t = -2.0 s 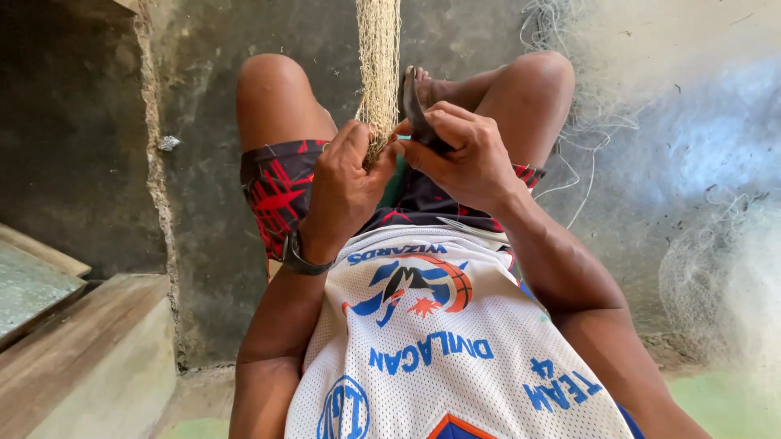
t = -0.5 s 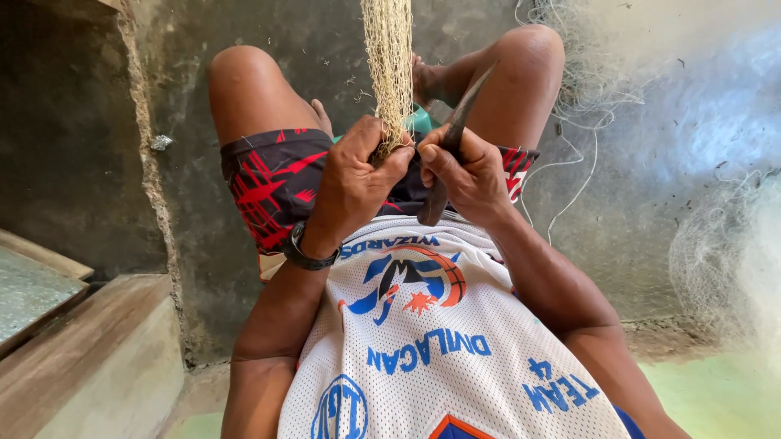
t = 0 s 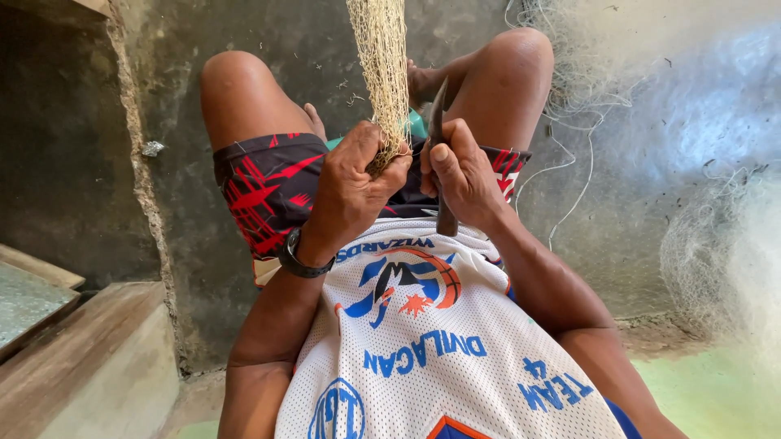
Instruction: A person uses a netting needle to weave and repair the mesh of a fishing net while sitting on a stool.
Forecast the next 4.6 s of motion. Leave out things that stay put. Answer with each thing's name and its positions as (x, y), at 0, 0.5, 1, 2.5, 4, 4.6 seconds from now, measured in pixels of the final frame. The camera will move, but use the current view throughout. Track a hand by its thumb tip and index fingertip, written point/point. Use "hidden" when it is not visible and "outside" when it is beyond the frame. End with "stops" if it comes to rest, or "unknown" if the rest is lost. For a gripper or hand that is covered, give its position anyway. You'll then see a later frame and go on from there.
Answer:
beige fishing net: (384, 76) (384, 78) (386, 79) (360, 71) outside (251, 53)
curved knife with wooden handle: (441, 156) (434, 169) (434, 172) (468, 149) outside (339, 33)
left hand: (407, 152)/(400, 153) (410, 156)/(398, 162) (415, 161)/(399, 168) (380, 144)/(380, 139) (281, 117)/(268, 115) (249, 136)/(239, 134)
right hand: (434, 144)/(424, 161) (423, 161)/(417, 181) (427, 162)/(418, 189) (488, 111)/(437, 151) outside (379, 276)/(377, 241)

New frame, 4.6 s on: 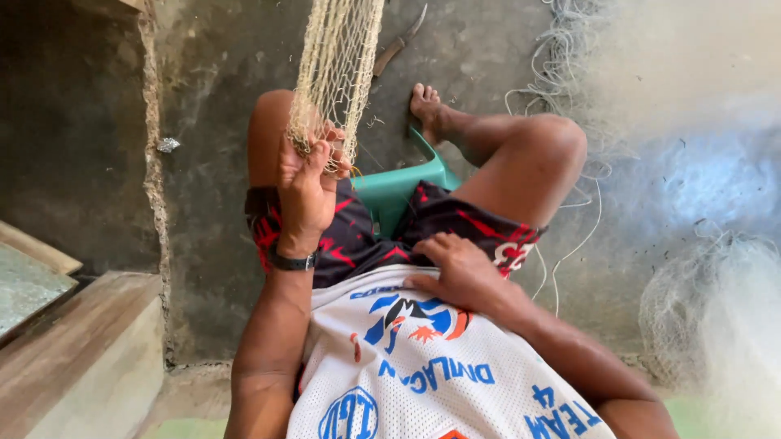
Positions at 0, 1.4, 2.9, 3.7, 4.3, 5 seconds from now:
beige fishing net: (334, 73) (302, 94) (340, 111) (284, 134) (281, 136) (292, 130)
gray netting needle: hidden (636, 184) (380, 150) (457, 279) (425, 333) (267, 375)
left hand: (321, 140)/(313, 138) (289, 145)/(266, 116) (327, 168)/(330, 170) (259, 172)/(275, 181) (270, 194)/(275, 183) (290, 213)/(291, 188)
right hand: (412, 280)/(413, 249) (674, 179)/(708, 151) (394, 150)/(389, 140) (438, 283)/(433, 274) (424, 344)/(389, 335) (265, 383)/(261, 374)

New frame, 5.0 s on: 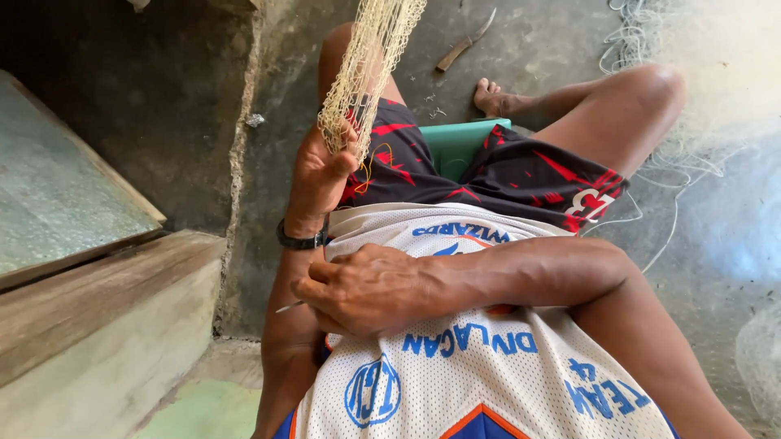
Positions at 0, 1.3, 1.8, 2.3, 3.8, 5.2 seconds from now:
beige fishing net: (366, 71) (391, 70) (381, 72) (375, 80) (349, 83) (334, 77)
gray netting needle: (315, 299) (375, 154) (566, 123) (464, 202) (432, 230) (450, 195)
left hand: (353, 152)/(354, 132) (360, 135)/(365, 150) (353, 134)/(361, 120) (351, 134)/(358, 132) (313, 126)/(331, 139) (291, 131)/(307, 126)
right hand: (313, 304)/(308, 298) (372, 158)/(365, 137) (597, 104)/(593, 107) (439, 208)/(432, 193) (417, 234)/(412, 228) (431, 202)/(424, 195)

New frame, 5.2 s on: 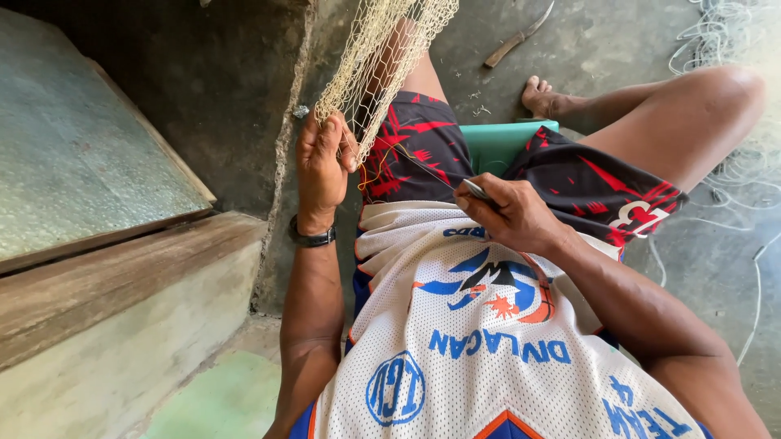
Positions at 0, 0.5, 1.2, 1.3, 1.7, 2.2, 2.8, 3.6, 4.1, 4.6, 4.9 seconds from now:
gray netting needle: (484, 195) (487, 186) (489, 189) (487, 187) (484, 188) (455, 210) (442, 246) (464, 252) (463, 255) (464, 260) (470, 262)
left hand: (331, 122)/(346, 118) (326, 125)/(345, 137) (318, 123)/(338, 141) (316, 122)/(336, 141) (348, 135)/(344, 113) (327, 127)/(336, 134) (342, 140)/(354, 143) (342, 150)/(352, 152) (340, 149)/(342, 144) (347, 159)/(355, 142) (348, 167)/(358, 143)
right hand: (463, 201)/(457, 194) (464, 191)/(460, 186) (462, 195)/(461, 191) (462, 193)/(460, 190) (459, 196)/(458, 191) (433, 216)/(428, 207) (427, 252)/(412, 242) (439, 256)/(427, 245) (439, 264)/(424, 247) (439, 267)/(422, 251) (457, 269)/(425, 252)

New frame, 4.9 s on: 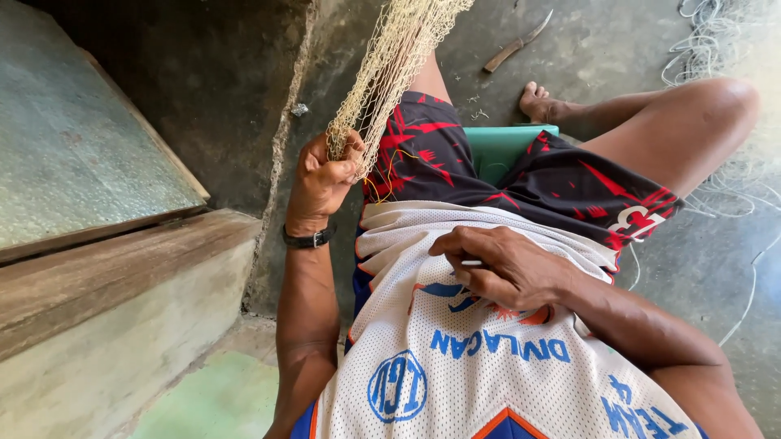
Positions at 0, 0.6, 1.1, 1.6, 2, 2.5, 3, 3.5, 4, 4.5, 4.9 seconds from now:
beige fishing net: (388, 79) (405, 70) (400, 78) (401, 82) (402, 83) (410, 77) (414, 85) (411, 85) (410, 85) (404, 86) (417, 85)
gray netting needle: (475, 262) (362, 275) (409, 160) (409, 163) (409, 166) (434, 162) (448, 226) (486, 230) (435, 276) (435, 280) (428, 285)
left hand: (353, 166)/(363, 142) (358, 147)/(367, 142) (357, 138)/(369, 142) (360, 140)/(368, 141) (361, 140)/(371, 146) (378, 137)/(385, 143) (388, 144)/(391, 141) (379, 161)/(388, 142) (382, 146)/(385, 150) (382, 141)/(383, 151) (399, 152)/(394, 153)
right hand: (463, 268)/(430, 252) (357, 287)/(323, 249) (411, 173)/(405, 154) (408, 171)/(410, 158) (407, 173)/(408, 161) (457, 177)/(442, 163) (436, 234)/(430, 220) (467, 236)/(459, 232) (433, 271)/(427, 274) (431, 277)/(434, 281) (426, 282)/(429, 286)

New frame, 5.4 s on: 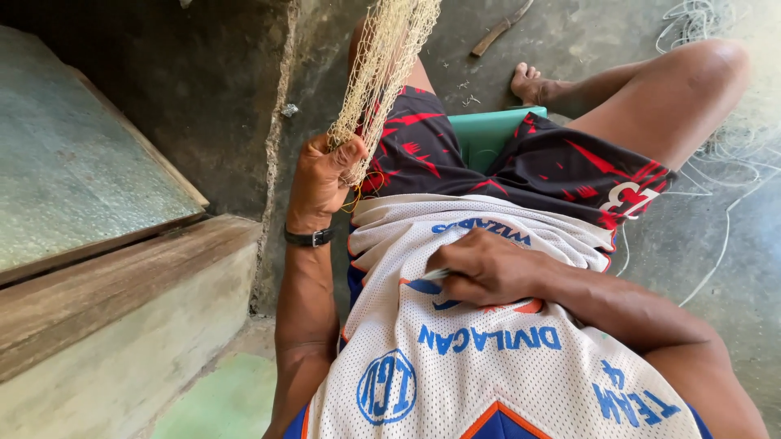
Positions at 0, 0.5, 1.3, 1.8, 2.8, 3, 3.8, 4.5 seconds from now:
beige fishing net: (378, 79) (383, 78) (385, 76) (383, 70) (375, 62) (359, 60) (383, 64) (401, 48)
gray netting needle: (442, 274) (432, 284) (443, 279) (427, 298) (344, 238) (405, 80) (387, 122) (386, 131)
left hand: (360, 142)/(360, 155) (360, 129)/(364, 145) (352, 150)/(359, 148) (350, 162)/(357, 152) (334, 141)/(325, 130) (310, 128)/(324, 131) (326, 121)/(347, 135) (366, 126)/(367, 140)
right hand: (440, 274)/(434, 280) (430, 283)/(424, 285) (435, 284)/(429, 284) (421, 308)/(407, 303) (370, 257)/(317, 221) (413, 94)/(392, 63) (391, 123)/(384, 116) (368, 134)/(366, 115)

